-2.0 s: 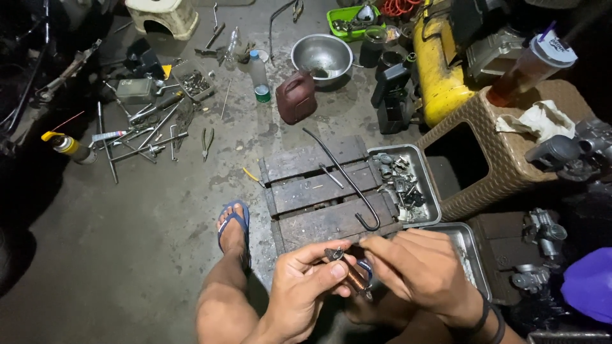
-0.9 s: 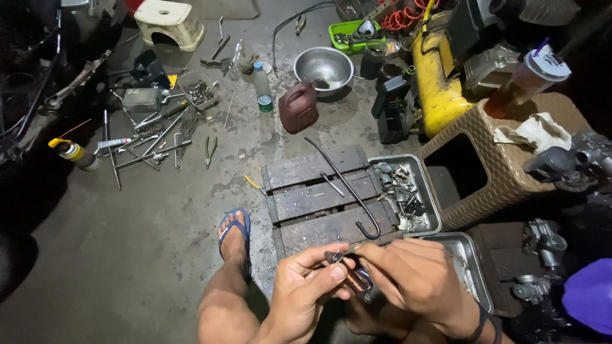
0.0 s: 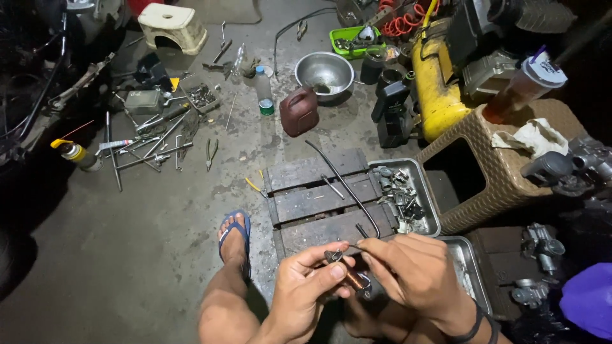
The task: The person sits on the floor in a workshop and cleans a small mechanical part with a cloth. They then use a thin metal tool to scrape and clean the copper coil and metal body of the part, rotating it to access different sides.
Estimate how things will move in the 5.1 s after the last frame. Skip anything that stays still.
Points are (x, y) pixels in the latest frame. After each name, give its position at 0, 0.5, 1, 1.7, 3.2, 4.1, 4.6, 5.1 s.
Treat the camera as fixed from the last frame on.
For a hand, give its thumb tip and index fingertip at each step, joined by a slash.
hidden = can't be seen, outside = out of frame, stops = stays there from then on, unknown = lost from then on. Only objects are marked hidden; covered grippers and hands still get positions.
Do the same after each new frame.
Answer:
small copper coil with metal ends: (351, 275) (351, 275) (351, 276) (352, 280) (342, 280) (342, 282) (348, 288) (347, 287)
thin flat dark scraping tool: (359, 247) (358, 249) (357, 254) (366, 244) (374, 271) (389, 280) (393, 287) (387, 272)
left hand: (343, 269)/(345, 248) (344, 270)/(346, 248) (343, 270)/(346, 248) (344, 271)/(346, 252) (363, 293)/(349, 256) (342, 282)/(353, 276) (348, 289)/(357, 284) (358, 296)/(360, 288)
right hand: (365, 256)/(361, 245) (367, 254)/(362, 245) (365, 256)/(361, 247) (372, 251)/(369, 243) (366, 287)/(367, 266) (366, 276)/(368, 270) (372, 286)/(373, 278) (373, 284)/(371, 283)

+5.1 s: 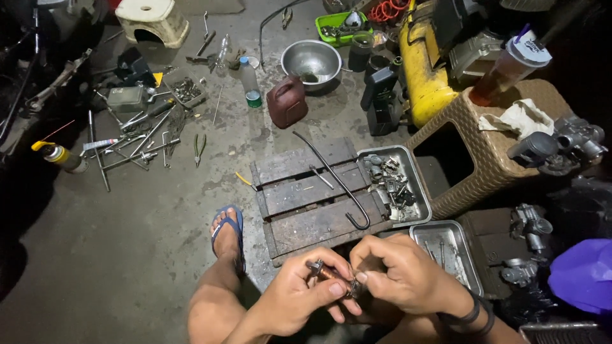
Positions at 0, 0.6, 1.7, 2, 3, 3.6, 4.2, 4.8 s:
small copper coil with metal ends: (334, 277) (329, 267) (326, 266) (326, 267) (323, 261) stops
thin flat dark scraping tool: (372, 260) (368, 247) (358, 257) (359, 256) (357, 254) (357, 247) (358, 249) (358, 253)
left hand: (345, 286)/(347, 278) (346, 286)/(343, 260) (344, 281)/(346, 254) (344, 283)/(343, 257) (343, 275)/(343, 249) stops
right hand: (359, 273)/(358, 273) (354, 256)/(354, 250) (366, 258)/(359, 250) (366, 256)/(359, 249) stops

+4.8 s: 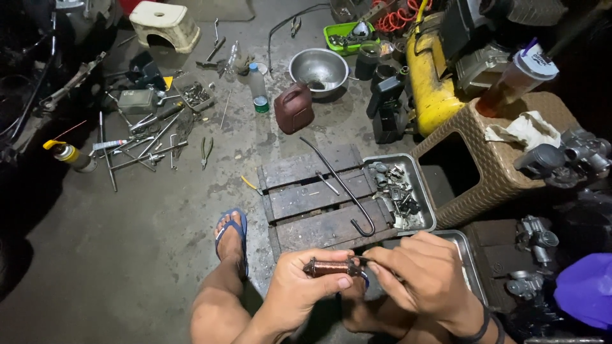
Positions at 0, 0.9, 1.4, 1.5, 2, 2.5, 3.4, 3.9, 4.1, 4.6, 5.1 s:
small copper coil with metal ends: (332, 268) (330, 268) (330, 268) (330, 268) (330, 268) (334, 271) (330, 272) (328, 249) (325, 251) (335, 260) (352, 280)
thin flat dark scraping tool: (366, 260) (366, 250) (365, 254) (368, 259) (366, 256) (370, 244) (372, 260) (371, 266) (373, 253) (380, 261) (379, 252)
left hand: (349, 281)/(349, 256) (349, 281)/(349, 256) (349, 281)/(349, 256) (349, 282)/(348, 256) (348, 281)/(348, 256) (352, 285)/(352, 259) (348, 279)/(331, 223) (335, 256)/(342, 238) (334, 259)/(336, 240) (342, 268)/(340, 249) (355, 282)/(358, 269)
right hand: (374, 258)/(370, 254) (376, 254)/(373, 250) (373, 257)/(370, 254) (374, 258)/(370, 254) (376, 260)/(372, 253) (378, 249)/(375, 242) (356, 270)/(354, 259) (355, 262)/(357, 249) (353, 259)/(358, 246) (356, 259)/(359, 256) (362, 260)/(365, 263)

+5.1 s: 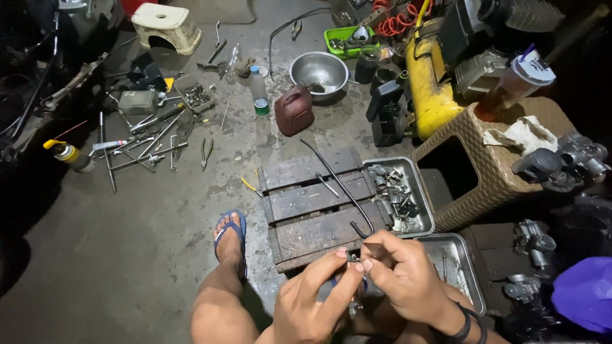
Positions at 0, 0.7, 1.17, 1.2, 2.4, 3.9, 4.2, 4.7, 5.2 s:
small copper coil with metal ends: (352, 279) (347, 289) (347, 290) (346, 290) (342, 283) stops
thin flat dark scraping tool: (379, 252) (381, 249) (382, 245) (382, 246) (360, 267) (355, 264) stops
left hand: (356, 280)/(359, 268) (358, 281)/(343, 266) (359, 281)/(341, 275) (359, 281)/(340, 274) (350, 283)/(331, 277) stops
right hand: (363, 260)/(365, 263) (361, 259)/(363, 265) (388, 254)/(378, 251) (387, 256)/(379, 253) (369, 267)/(366, 264) (364, 266)/(362, 259) stops

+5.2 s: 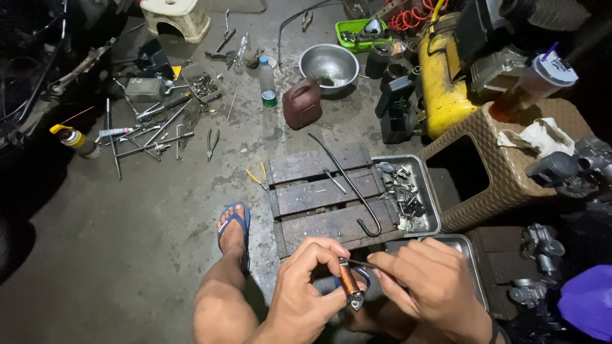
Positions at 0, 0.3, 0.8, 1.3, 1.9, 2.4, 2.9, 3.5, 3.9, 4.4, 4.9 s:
left hand: (361, 281)/(335, 276) (361, 281)/(335, 276) (358, 280)/(334, 275) (360, 280)/(334, 275) (361, 281)/(334, 276) (360, 280)/(334, 275) (362, 285)/(334, 275) (360, 293)/(330, 272) stops

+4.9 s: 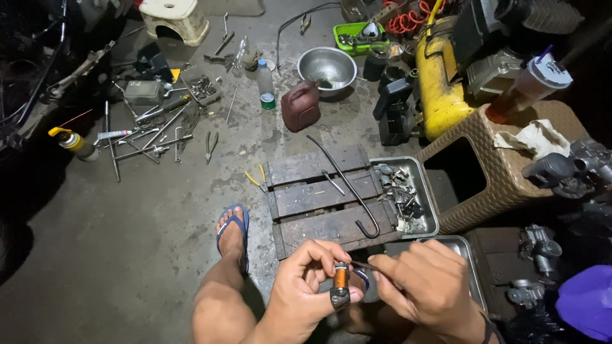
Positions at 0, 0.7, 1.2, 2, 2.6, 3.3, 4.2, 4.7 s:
small copper coil with metal ends: (340, 281) (338, 270) (332, 254) (346, 279) (347, 277) (346, 274) (324, 257) (336, 264)
thin flat dark scraping tool: (364, 266) (392, 249) (390, 244) (382, 260) (379, 266) (381, 260) (369, 235) (354, 243)
left hand: (360, 296)/(330, 275) (351, 285)/(331, 265) (342, 270)/(333, 247) (344, 282)/(358, 283) (349, 281)/(357, 287) (350, 279)/(353, 266) (332, 253)/(340, 244) (334, 256)/(341, 233)
right hand: (374, 270)/(371, 261) (401, 255)/(396, 245) (378, 253)/(378, 247) (358, 265)/(360, 250) (373, 266)/(357, 257) (364, 263)/(361, 263) (363, 244)/(363, 234) (358, 249)/(356, 240)

